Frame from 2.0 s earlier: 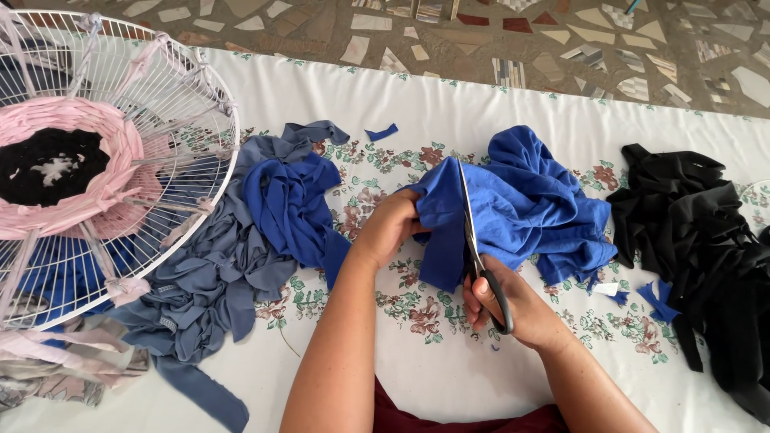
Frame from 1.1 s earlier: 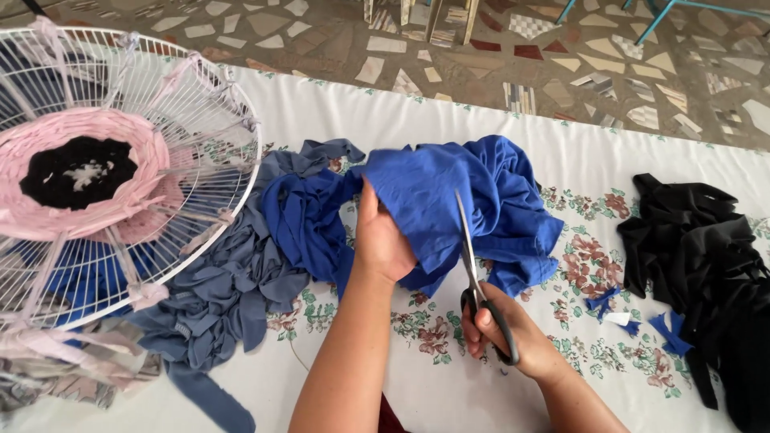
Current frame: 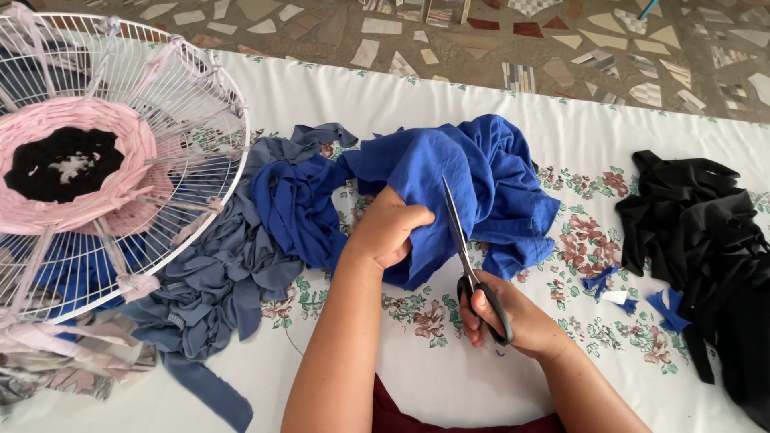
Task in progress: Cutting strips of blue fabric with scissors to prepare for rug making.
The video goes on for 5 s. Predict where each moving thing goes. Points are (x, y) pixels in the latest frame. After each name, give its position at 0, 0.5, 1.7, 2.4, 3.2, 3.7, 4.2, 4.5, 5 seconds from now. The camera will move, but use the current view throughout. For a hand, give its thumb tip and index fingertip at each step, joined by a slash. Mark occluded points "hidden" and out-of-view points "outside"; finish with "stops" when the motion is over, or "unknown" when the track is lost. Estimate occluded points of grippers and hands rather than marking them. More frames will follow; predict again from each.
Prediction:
black-handled scissors: (469, 273) (476, 267) (460, 268) (461, 283) (459, 283) (455, 279) (454, 283) (456, 277) (460, 274)
left hand: (426, 216)/(438, 194) (432, 209)/(437, 194) (369, 170)/(396, 170) (426, 244)/(415, 209) (396, 224)/(401, 195) (419, 232)/(402, 199) (423, 252)/(397, 189) (427, 255)/(405, 186) (430, 266)/(405, 183)
right hand: (472, 294)/(465, 309) (483, 295)/(472, 305) (465, 285)/(469, 306) (477, 317)/(464, 320) (473, 310)/(459, 322) (470, 300)/(453, 313) (467, 307)/(449, 315) (477, 302)/(448, 312) (485, 299)/(455, 309)

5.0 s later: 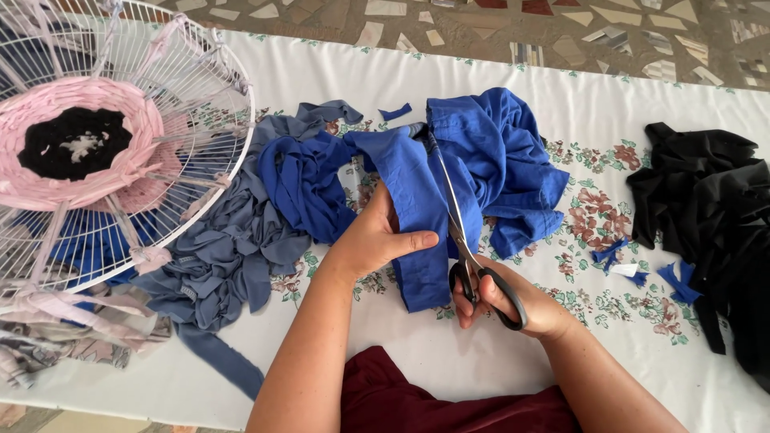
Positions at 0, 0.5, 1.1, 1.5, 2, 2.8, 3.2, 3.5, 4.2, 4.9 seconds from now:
black-handled scissors: (464, 253) (467, 249) (453, 267) (450, 267) (455, 262) (462, 259) (474, 257) (486, 254) (459, 262) (446, 273)
royal blue printed T-shirt fabric: (464, 180) (467, 177) (461, 179) (461, 181) (462, 180) (469, 182) (473, 181) (480, 180) (459, 154) (436, 160)
left hand: (434, 244)/(410, 163) (441, 247)/(416, 168) (357, 164)/(386, 154) (352, 171)/(389, 161) (407, 236)/(411, 180) (427, 250)/(422, 190) (409, 229)/(419, 188) (458, 228)/(456, 195) (401, 140)/(411, 181) (329, 168)/(387, 155)
right hand: (489, 275)/(460, 288) (486, 270)/(463, 284) (458, 288)/(458, 301) (457, 286)/(454, 301) (469, 282)/(451, 294) (477, 276)/(457, 292) (481, 284)/(468, 289) (487, 298)/(470, 281) (453, 294)/(457, 290) (443, 305)/(454, 302)

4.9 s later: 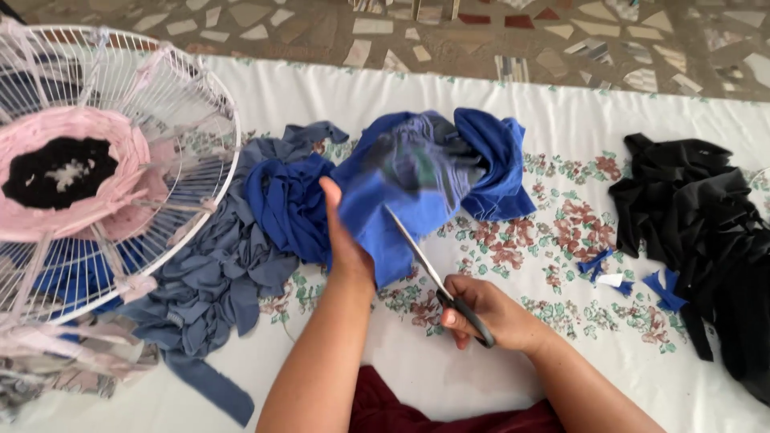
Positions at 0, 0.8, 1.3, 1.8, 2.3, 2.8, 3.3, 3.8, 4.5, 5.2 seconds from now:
royal blue printed T-shirt fabric: (427, 174) (433, 171) (437, 175) (433, 177) (439, 178) (441, 184) stops
left hand: (322, 185)/(379, 170) (365, 187)/(400, 182) (378, 196)/(413, 197) (393, 240)/(403, 198) (393, 250)/(406, 196) (409, 260)/(428, 207) (412, 252)/(428, 220) (386, 204)/(405, 198) (389, 213)/(415, 204) (420, 239)/(415, 191)
right hand: (438, 319)/(450, 315) (438, 316)/(429, 324) (432, 309)/(423, 319) (431, 308)/(423, 323) (430, 311)/(432, 329) (453, 296)/(431, 313) (441, 298)/(440, 319) (438, 304)/(430, 320) (430, 305)/(435, 325) (443, 287)/(434, 308)

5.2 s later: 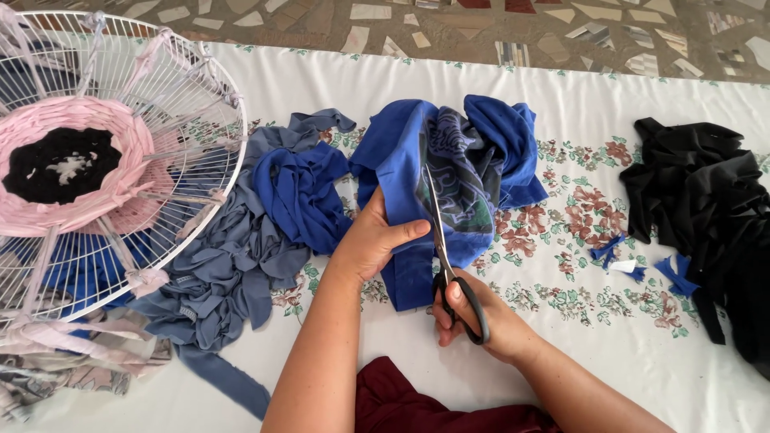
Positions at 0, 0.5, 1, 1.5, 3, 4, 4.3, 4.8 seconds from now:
black-handled scissors: (446, 267) (433, 282) (432, 296) (443, 281) (450, 264) stops
left hand: (424, 233)/(417, 183) (367, 179)/(407, 173) (336, 174)/(378, 175) (358, 183)/(392, 177) (410, 245)/(410, 200) (420, 222)/(403, 180) (417, 219)/(401, 180) (341, 178)/(391, 176)
right hand: (450, 281)/(440, 303) (434, 302)/(439, 324) (428, 320)/(444, 330) (445, 304)/(441, 318) (454, 277)/(447, 299) (456, 272)/(445, 301) (460, 272)/(443, 296) (449, 282)/(451, 306)

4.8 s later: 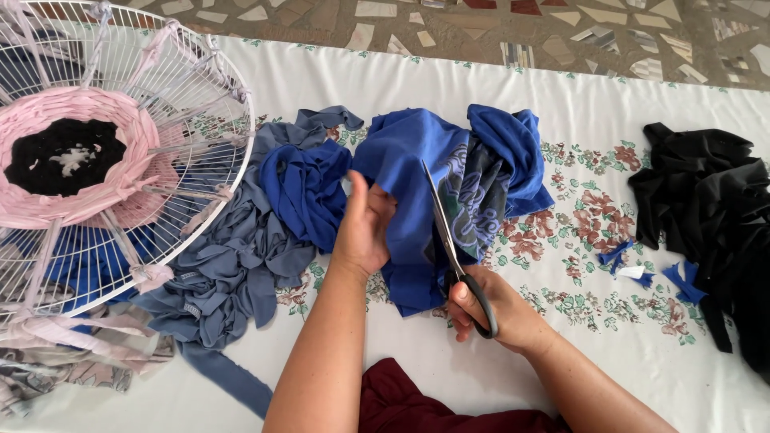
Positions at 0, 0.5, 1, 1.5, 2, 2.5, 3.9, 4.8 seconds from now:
black-handled scissors: (456, 265) (442, 307) (447, 290) (525, 242) (475, 267) (455, 288) (470, 277) (468, 283)
royal blue printed T-shirt fabric: (445, 186) (421, 201) (427, 206) (447, 201) (438, 197) (430, 192) (436, 193) (436, 197)
left hand: (349, 175)/(399, 174) (277, 189)/(344, 153) (305, 184)/(380, 161) (418, 217)/(422, 199) (309, 170)/(350, 163) (278, 184)/(351, 150) (375, 228)/(374, 230) (387, 194)/(392, 186)
right hand: (456, 282)/(456, 306) (438, 347)/(461, 336) (449, 316)/(451, 325) (531, 270)/(490, 268) (473, 291)/(462, 301) (473, 307)/(455, 328) (483, 308)/(471, 313) (475, 313)/(464, 312)

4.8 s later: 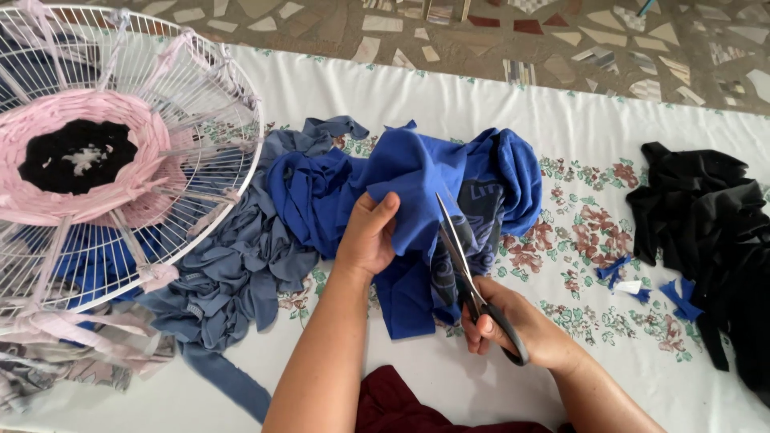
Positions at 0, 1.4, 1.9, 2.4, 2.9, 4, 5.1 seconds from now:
left hand: (393, 200)/(399, 193) (399, 201)/(413, 182) (366, 183)/(423, 178) (355, 174)/(390, 164) (390, 221)/(411, 205) (395, 148)/(410, 161) (409, 194)/(419, 153)

